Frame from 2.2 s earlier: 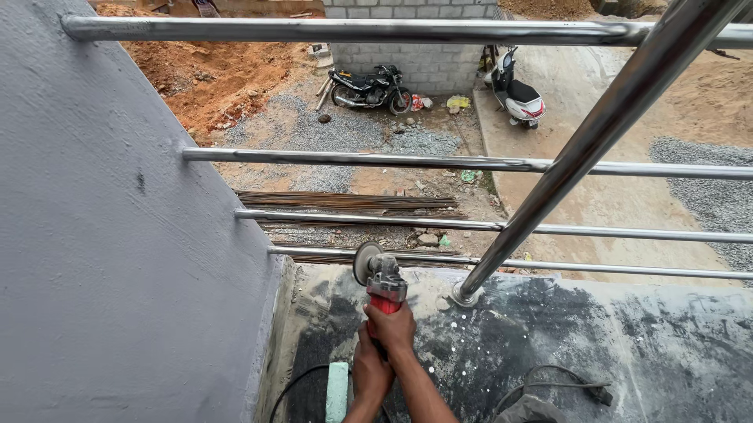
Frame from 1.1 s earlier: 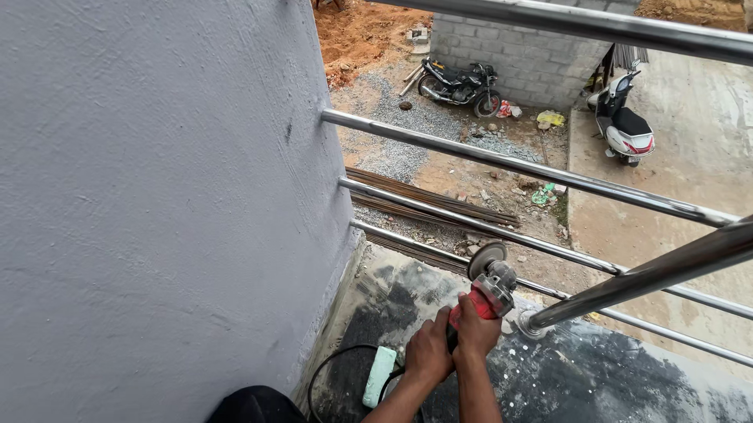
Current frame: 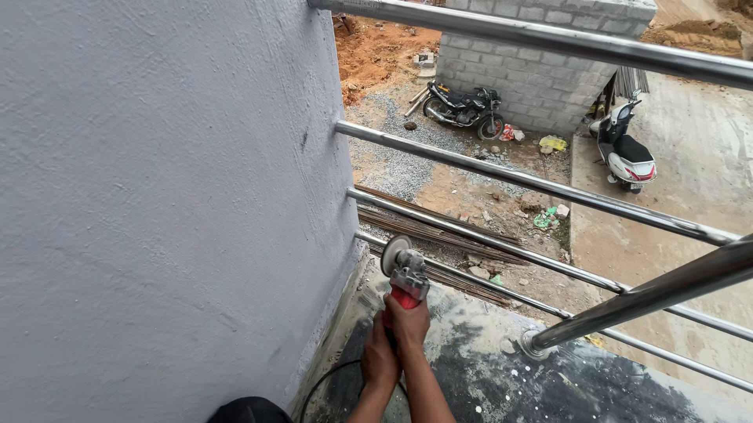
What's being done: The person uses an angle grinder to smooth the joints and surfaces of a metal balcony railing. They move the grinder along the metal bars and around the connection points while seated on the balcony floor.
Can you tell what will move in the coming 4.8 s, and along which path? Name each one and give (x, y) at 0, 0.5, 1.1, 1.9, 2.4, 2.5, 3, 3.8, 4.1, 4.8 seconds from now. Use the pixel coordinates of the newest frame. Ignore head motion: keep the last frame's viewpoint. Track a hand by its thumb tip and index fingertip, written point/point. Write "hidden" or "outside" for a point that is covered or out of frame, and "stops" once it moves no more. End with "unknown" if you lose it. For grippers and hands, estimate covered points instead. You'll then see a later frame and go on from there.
red and grey angle grinder: (407, 284) (477, 317) (391, 295) (389, 294) (473, 338) (449, 321) (447, 315) (439, 299) (463, 304) (503, 334)
left hand: (400, 333)/(386, 309) (434, 358)/(426, 325) (381, 342)/(368, 323) (382, 336)/(367, 318) (436, 373)/(436, 339) (422, 366)/(418, 333) (420, 353)/(411, 325) (422, 345)/(405, 318) (439, 354)/(429, 319) (458, 364)/(457, 329)
right hand: (388, 296)/(408, 291) (442, 316)/(463, 321) (375, 309)/(398, 302) (372, 307)/(393, 300) (449, 332)/(465, 331) (429, 325)/(445, 321) (424, 320)/(444, 321) (415, 308)/(439, 307) (438, 308)/(458, 310) (474, 325)/(488, 325)

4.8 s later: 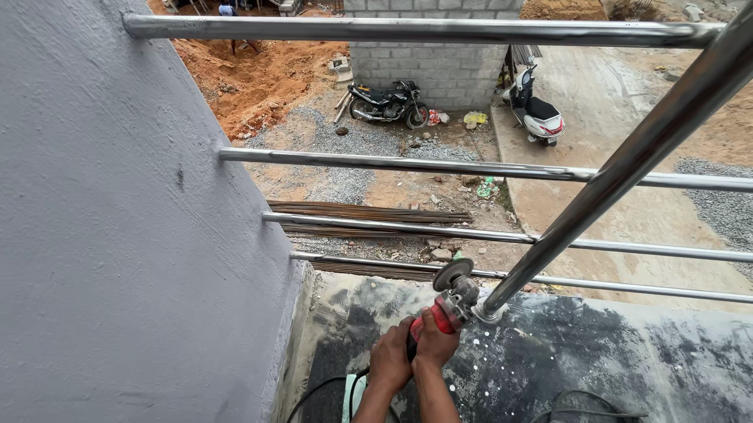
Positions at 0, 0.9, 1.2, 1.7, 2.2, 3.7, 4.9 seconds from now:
red and grey angle grinder: (449, 309) (405, 315) (353, 311) (370, 314) (390, 316) (430, 318) (426, 315)
left hand: (416, 351)/(407, 318) (385, 357)/(375, 330) (359, 355)/(333, 336) (371, 361)/(346, 336) (379, 363)/(362, 336) (401, 362)/(396, 330) (400, 359)/(394, 325)
right hand: (422, 309)/(437, 304) (386, 321)/(400, 316) (338, 328)/(356, 319) (352, 328)/(371, 320) (372, 330)/(388, 324) (409, 323)/(421, 317) (407, 321)/(417, 317)

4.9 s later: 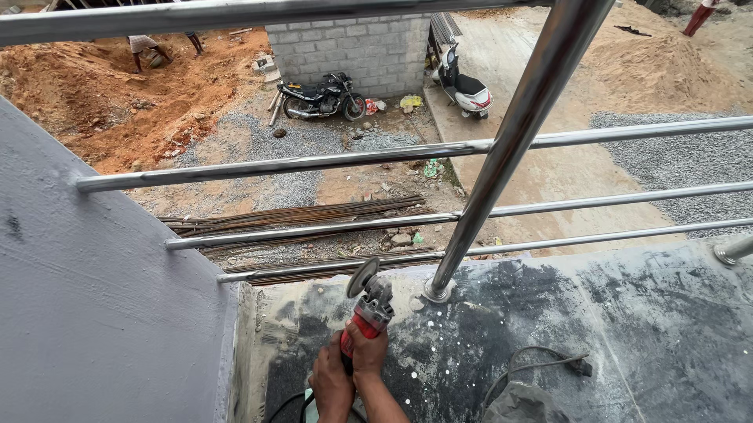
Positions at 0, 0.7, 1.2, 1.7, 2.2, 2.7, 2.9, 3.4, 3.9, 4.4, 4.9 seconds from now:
red and grey angle grinder: (371, 313) (372, 314) (375, 312) (366, 320) (361, 295) (426, 330) (449, 334) (479, 307) (478, 315) stops
left hand: (350, 363)/(339, 330) (343, 359)/(334, 328) (343, 354)/(337, 322) (339, 364)/(328, 330) (351, 342)/(332, 316) (408, 375)/(387, 347) (429, 385)/(414, 354) (453, 353)/(442, 322) (457, 365)/(446, 332) (456, 373)/(448, 334) (457, 349)/(444, 317)
right hand: (352, 323)/(363, 316) (350, 321)/(361, 313) (358, 317)/(367, 308) (350, 323)/(358, 316) (343, 307)/(357, 296) (406, 333)/(418, 330) (440, 329)/(439, 328) (468, 306)/(461, 303) (466, 316)/(458, 318) (465, 316)/(455, 321) (462, 306)/(455, 304)

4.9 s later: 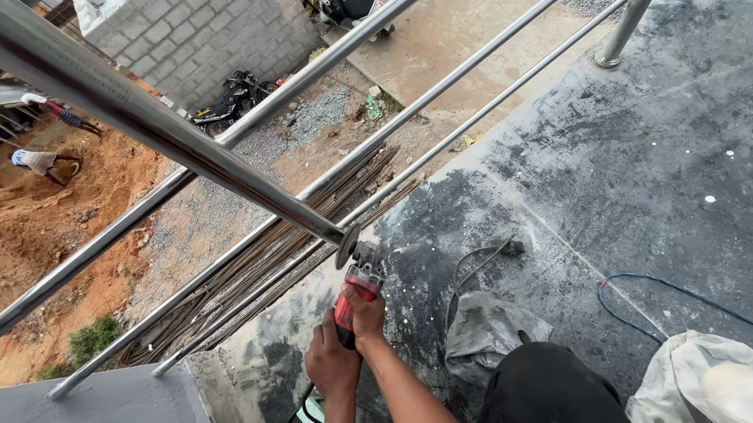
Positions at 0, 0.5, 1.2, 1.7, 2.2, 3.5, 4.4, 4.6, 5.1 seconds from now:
red and grey angle grinder: (359, 286) (354, 305) (351, 309) (321, 306) (362, 301) (384, 276) (358, 297) (356, 300) (321, 290)
left hand: (352, 329)/(325, 310) (331, 353)/(318, 320) (316, 352)/(314, 321) (300, 346)/(280, 316) (339, 350)/(328, 319) (398, 331)/(363, 313) (327, 348)/(320, 310) (322, 349)/(318, 313) (286, 356)/(276, 313)
right hand: (346, 286)/(347, 283) (341, 300)/(343, 300) (339, 304)/(338, 307) (300, 302)/(303, 302) (349, 299)/(351, 301) (375, 285)/(374, 285) (360, 289)/(351, 291) (356, 292)/(346, 295) (311, 284)/(313, 276)

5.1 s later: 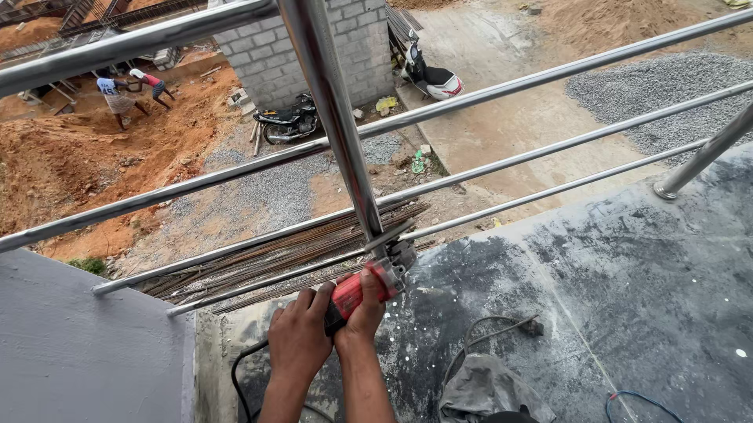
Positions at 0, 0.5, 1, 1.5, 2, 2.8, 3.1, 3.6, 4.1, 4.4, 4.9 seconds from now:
red and grey angle grinder: (372, 283) (362, 265) (385, 273) (386, 194) (401, 182) (384, 191) (376, 226) (334, 206) (341, 207) (324, 192) (351, 157)
left hand: (321, 328)/(330, 285) (322, 323)/(311, 276) (379, 337)/(345, 295) (392, 281)/(347, 236) (408, 275)/(362, 236) (409, 268)/(372, 234) (427, 289)/(388, 257) (426, 266)/(402, 233) (429, 259)/(408, 223) (414, 254)/(406, 222) (434, 259)/(421, 230)
right hand: (366, 274)/(365, 270) (344, 258)/(349, 252) (368, 270)/(375, 265) (354, 205)/(367, 198) (376, 192)/(385, 194) (346, 220)/(381, 201) (349, 242)/(390, 222) (306, 231)/(343, 203) (308, 243)/(346, 206) (285, 221)/(322, 196) (301, 203)/(349, 179)

